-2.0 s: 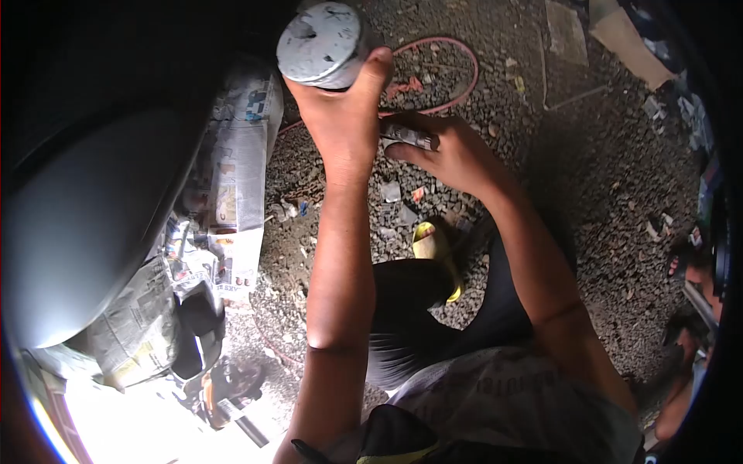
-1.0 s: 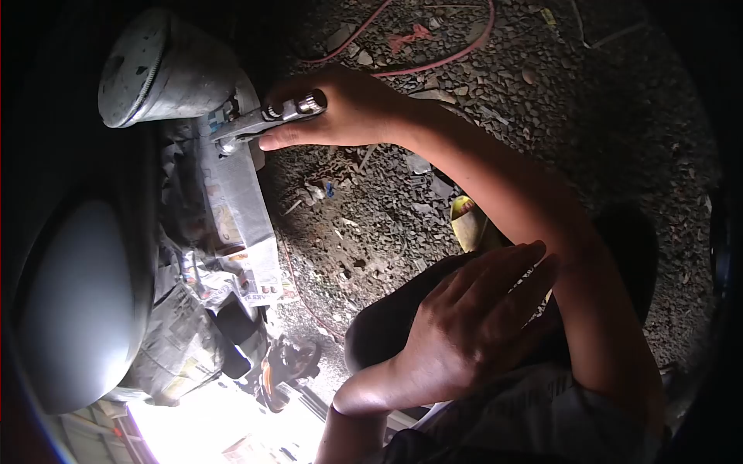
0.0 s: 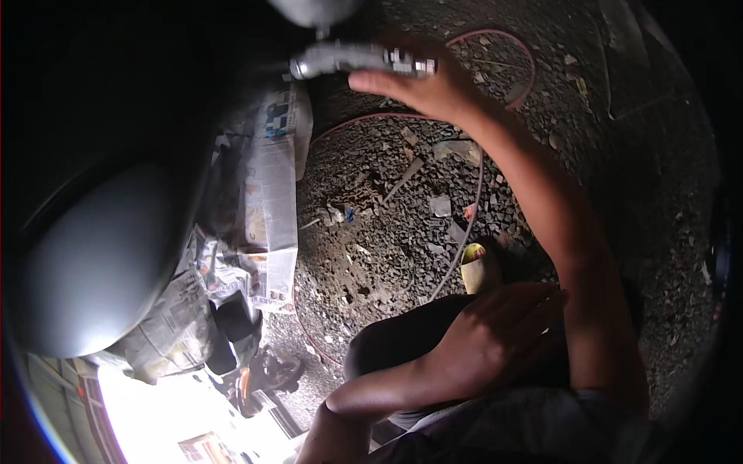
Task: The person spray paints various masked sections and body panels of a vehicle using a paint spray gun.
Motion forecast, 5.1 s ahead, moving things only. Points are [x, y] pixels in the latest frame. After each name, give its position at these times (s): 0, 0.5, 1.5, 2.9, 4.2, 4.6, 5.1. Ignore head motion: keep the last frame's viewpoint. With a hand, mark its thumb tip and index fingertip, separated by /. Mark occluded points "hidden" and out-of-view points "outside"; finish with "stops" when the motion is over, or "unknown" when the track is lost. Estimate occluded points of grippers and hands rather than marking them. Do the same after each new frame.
silver paint spray gun with cup: [342, 56] [296, 197] [214, 325] [146, 461] [84, 448] hidden hidden
long red air hose: [377, 116] [377, 116] [377, 116] [322, 442] outside outside outside
left hand: [542, 339]/[559, 296] [551, 383]/[562, 358] [542, 325]/[551, 304] [375, 435]/[371, 425] outside/[399, 447] outside outside
right hand: [350, 90]/[352, 63] [346, 235]/[333, 195] [278, 397]/[280, 350] outside unknown

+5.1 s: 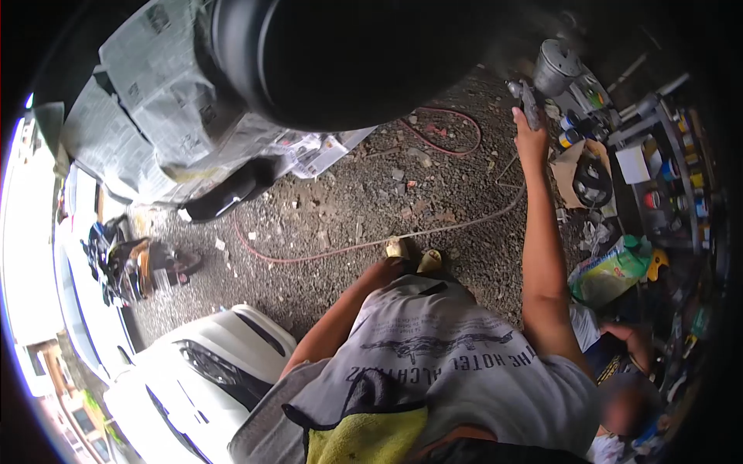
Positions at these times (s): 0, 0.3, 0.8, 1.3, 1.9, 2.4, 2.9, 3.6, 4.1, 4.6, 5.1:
silver paint spray gun with cup: [529, 95] [419, 132] [378, 146] [555, 66] [510, 83] [390, 122] [573, 37] [390, 62] [431, 17] outside [301, 23]
long red air hose: [354, 247] [324, 252] [306, 252] [378, 215] [401, 181] [364, 202] [380, 205] [331, 238] [331, 239] [354, 230] [302, 266]
left hand: [404, 269]/[402, 263] [411, 210]/[425, 211] [403, 168]/[428, 166] [532, 109]/[551, 126] [514, 111]/[530, 118] [423, 137]/[457, 136] [531, 110]/[552, 127] [426, 126]/[451, 115] [427, 159]/[454, 159] [404, 232]/[404, 234] [378, 142]/[412, 135]
right hand: [515, 108]/[523, 110] [412, 160]/[426, 156] [375, 174]/[388, 160] [547, 82]/[552, 85] [508, 104]/[515, 93] [397, 153]/[404, 131] [561, 52]/[562, 65] [390, 105]/[406, 93] [423, 52]/[435, 63] outside/[562, 5] [297, 66]/[331, 43]

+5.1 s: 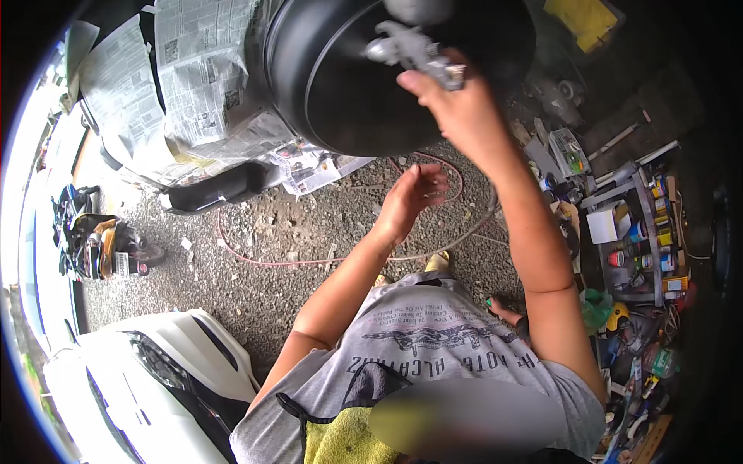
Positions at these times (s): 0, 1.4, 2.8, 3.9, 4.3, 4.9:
silver paint spray gun with cup: [413, 46] outside outside [602, 105] [586, 168] [567, 149]
long red air hose: [337, 260] [493, 194] [411, 285] [533, 204] [546, 184] [532, 150]
left hand: [412, 166]/[438, 168] [560, 3]/[595, 27] [384, 33]/[451, 29] [514, 192]/[512, 202] [491, 242]/[474, 235] [481, 226]/[478, 226]
right hand: [403, 79]/[422, 72] outside outside [597, 107]/[593, 108] [583, 176]/[577, 170] [565, 156]/[560, 156]

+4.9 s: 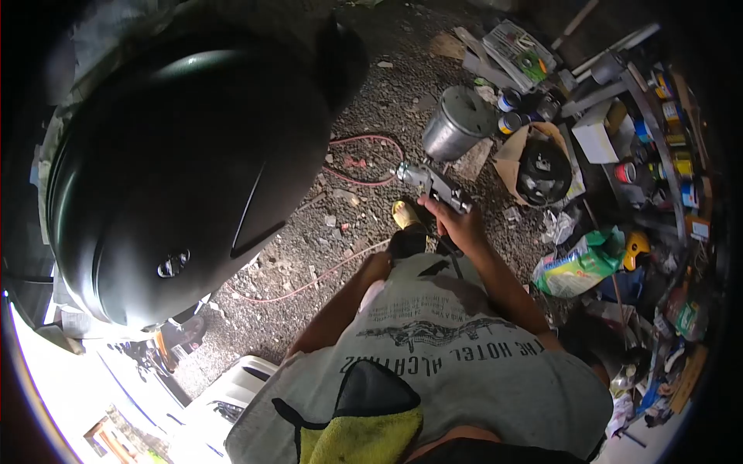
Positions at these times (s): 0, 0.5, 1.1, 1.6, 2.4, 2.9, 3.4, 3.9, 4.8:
silver paint spray gun with cup: [439, 179] [423, 124] [403, 109] [362, 171] [366, 150] [360, 175] [372, 146] [417, 103] [355, 152]
long red air hose: [342, 262] [373, 206] [389, 220] [386, 215] [389, 213] [380, 217] [387, 214] [392, 210] [394, 215]
left hand: [389, 265]/[389, 263] [410, 215]/[407, 213] [426, 175]/[426, 171] [420, 192]/[420, 188] [439, 213]/[438, 214] [449, 221]/[449, 218] [441, 209]/[440, 208] [432, 199]/[431, 197] [435, 199]/[433, 197]
right hand: [431, 205]/[424, 203] [427, 140]/[422, 133] [401, 125]/[401, 115] [369, 177]/[365, 166] [363, 160]/[362, 152] [366, 185]/[364, 177] [375, 156]/[377, 149] [412, 116]/[414, 113] [356, 165]/[355, 161]

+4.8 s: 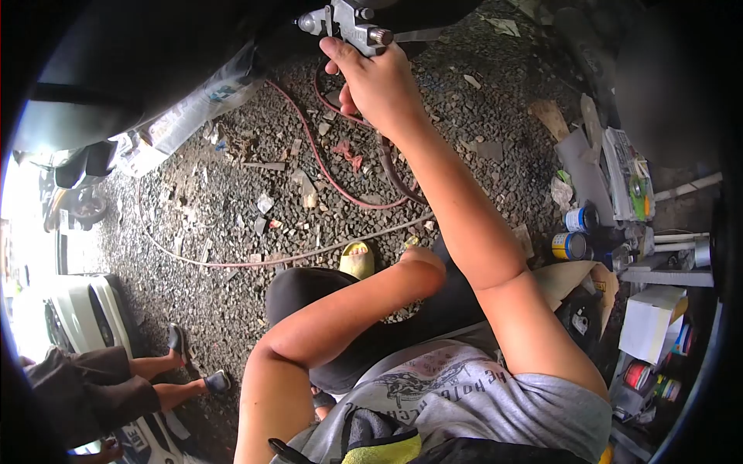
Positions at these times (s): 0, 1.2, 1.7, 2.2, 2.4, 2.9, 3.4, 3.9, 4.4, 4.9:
silver paint spray gun with cup: [351, 21] outside [535, 45] [565, 73] [512, 70] [527, 79] [493, 41] [315, 122] outside hidden
long red air hose: [325, 249] [339, 237] [371, 255] [362, 253] [368, 254] [361, 255] [380, 256] [298, 259] [319, 246] [389, 88]
left hand: [427, 279]/[425, 273] [437, 277]/[438, 272] [435, 268]/[434, 264] [430, 267]/[428, 264] [432, 263]/[429, 262] [428, 258]/[425, 258] [422, 266]/[421, 265] [427, 298]/[430, 289] [423, 265]/[421, 262] [441, 247]/[435, 245]
right hand: [326, 47]/[334, 52] outside [517, 65]/[513, 74] [539, 71]/[539, 83] [492, 86]/[496, 90] [514, 88]/[513, 97] [477, 64]/[485, 50] [315, 146]/[318, 117] [484, 13]/outside unknown

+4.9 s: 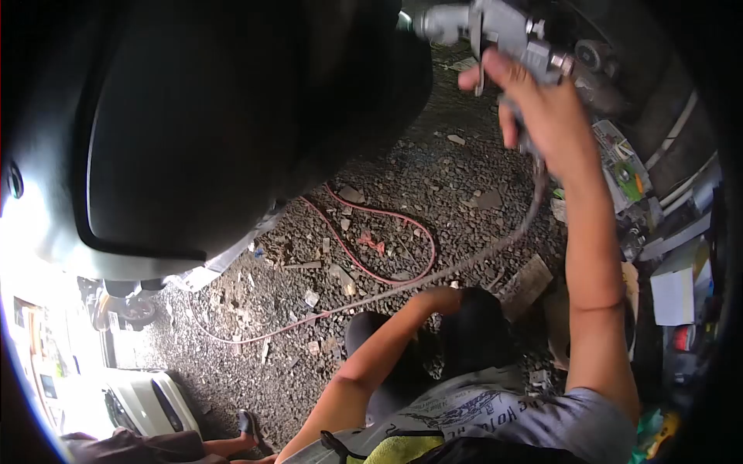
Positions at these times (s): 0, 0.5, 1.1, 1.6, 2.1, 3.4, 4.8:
silver paint spray gun with cup: [502, 30] hidden [612, 46] [654, 70] outside [518, 67] hidden
long red air hose: [366, 302] hidden outside [20, 211] outside [505, 99] [478, 118]
left hand: [457, 307]/[453, 306] [442, 376]/[436, 365] outside/[402, 449] [522, 145]/[486, 122] [460, 323]/[439, 317] [598, 276]/[579, 270] [601, 192]/[589, 185]

